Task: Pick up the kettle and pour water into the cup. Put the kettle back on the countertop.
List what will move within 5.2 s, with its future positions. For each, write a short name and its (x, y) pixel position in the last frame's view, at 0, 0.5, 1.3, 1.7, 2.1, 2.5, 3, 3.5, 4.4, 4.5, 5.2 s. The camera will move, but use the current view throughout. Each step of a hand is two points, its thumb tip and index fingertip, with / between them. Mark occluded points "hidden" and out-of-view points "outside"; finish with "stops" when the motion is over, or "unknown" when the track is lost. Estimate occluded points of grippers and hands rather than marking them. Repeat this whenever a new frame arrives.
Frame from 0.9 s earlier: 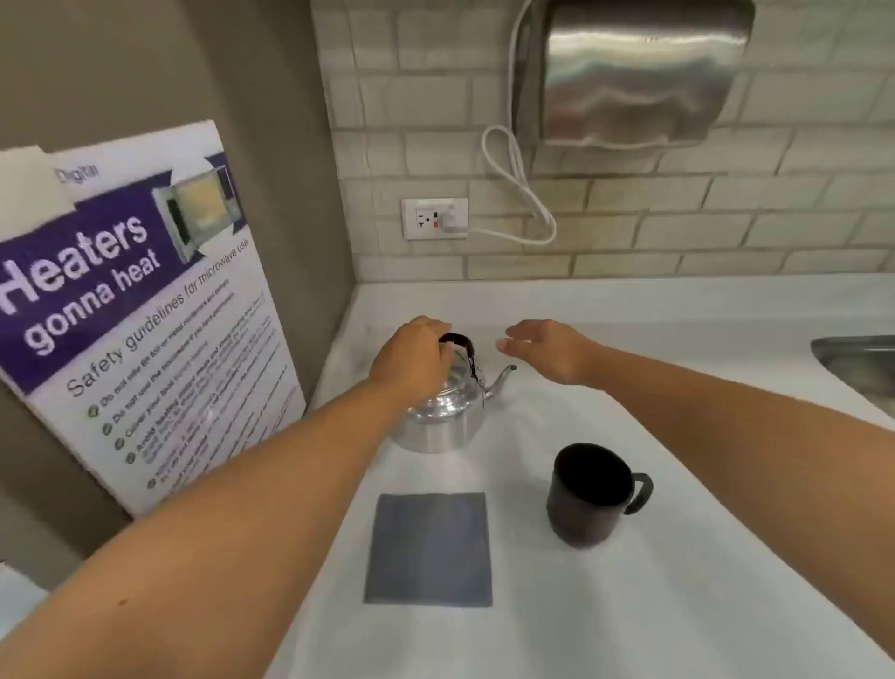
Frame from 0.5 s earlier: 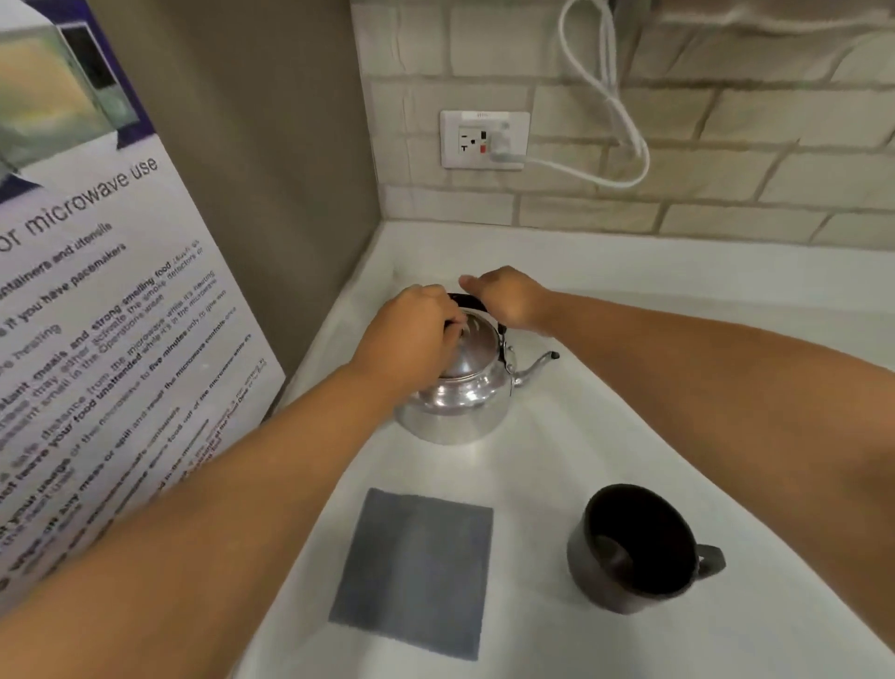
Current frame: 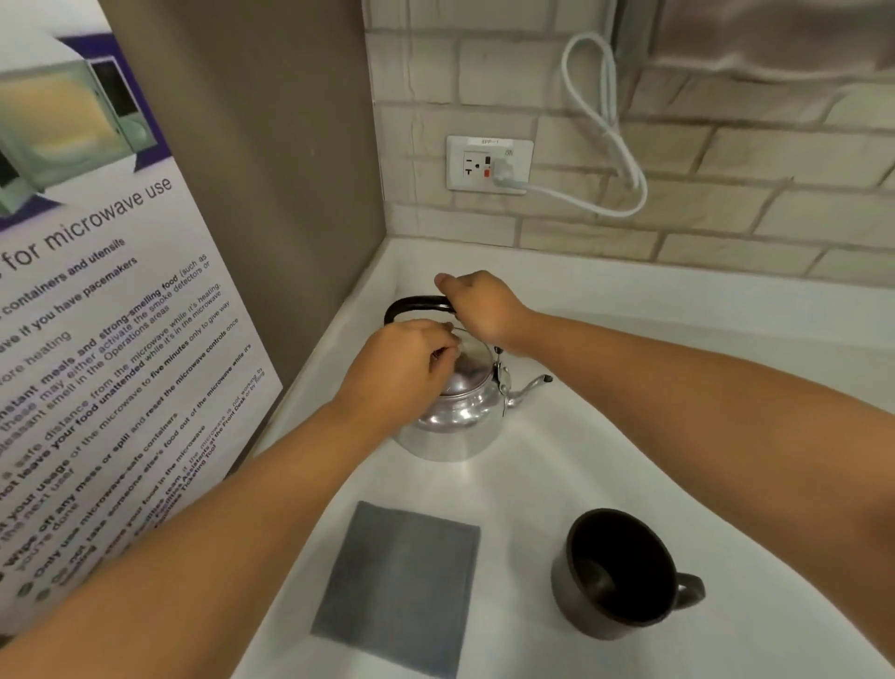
silver kettle with black handle: (452, 405) (435, 397) (394, 567) (427, 584) (431, 611) (427, 616) (409, 601) (406, 581) (431, 586) (435, 570) (433, 397)
left hand: (451, 344)/(459, 343) (375, 216)/(396, 277) (373, 326)/(348, 402) (450, 334)/(402, 411) (498, 339)/(445, 419) (530, 324)/(464, 414) (533, 305)/(461, 393) (551, 301)/(484, 365) (427, 328)/(391, 383) (420, 318)/(384, 376) (397, 261)/(392, 295)
right hand: (438, 275)/(466, 307) (450, 207)/(468, 252) (677, 544)/(678, 588) (684, 529)/(682, 587) (684, 530)/(692, 596) (682, 529)/(687, 594) (682, 530)/(687, 590) (682, 531)/(686, 589) (678, 529)/(680, 588) (675, 527)/(678, 585) (490, 285)/(491, 291)

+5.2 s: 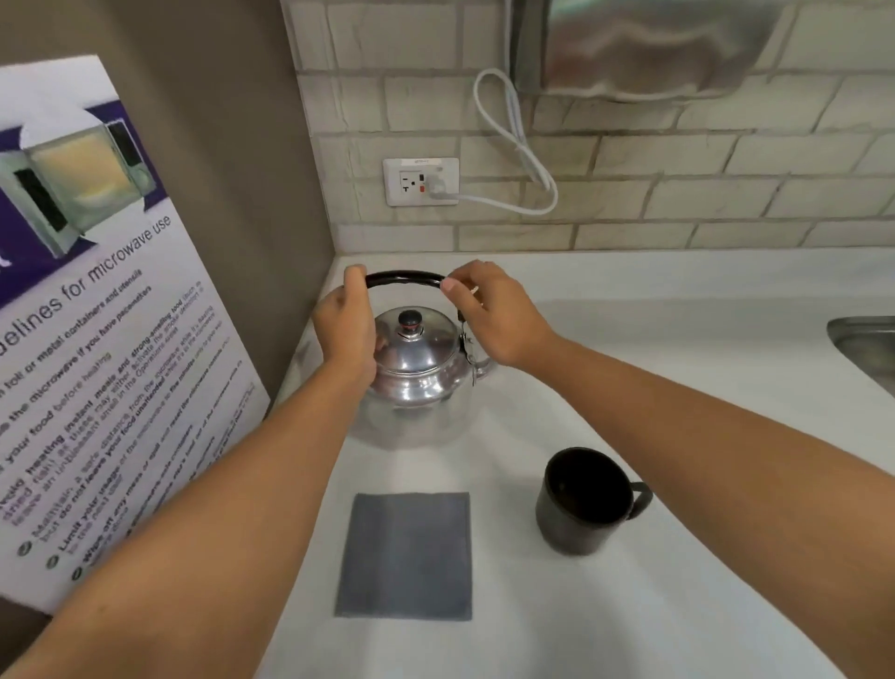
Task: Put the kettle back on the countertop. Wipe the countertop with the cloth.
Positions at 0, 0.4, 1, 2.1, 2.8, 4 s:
gray square cloth: (407, 554) (407, 554) (407, 554) (407, 554) (454, 471) (694, 491)
left hand: (363, 269)/(362, 300) (366, 288)/(366, 321) (364, 286)/(369, 301) (427, 482)/(428, 483) (484, 488)/(478, 447) (512, 543)/(485, 487)
right hand: (448, 279)/(447, 285) (439, 299)/(440, 312) (439, 294)/(437, 287) (592, 354)/(575, 334) (654, 586)/(657, 525) (655, 488)/(663, 448)

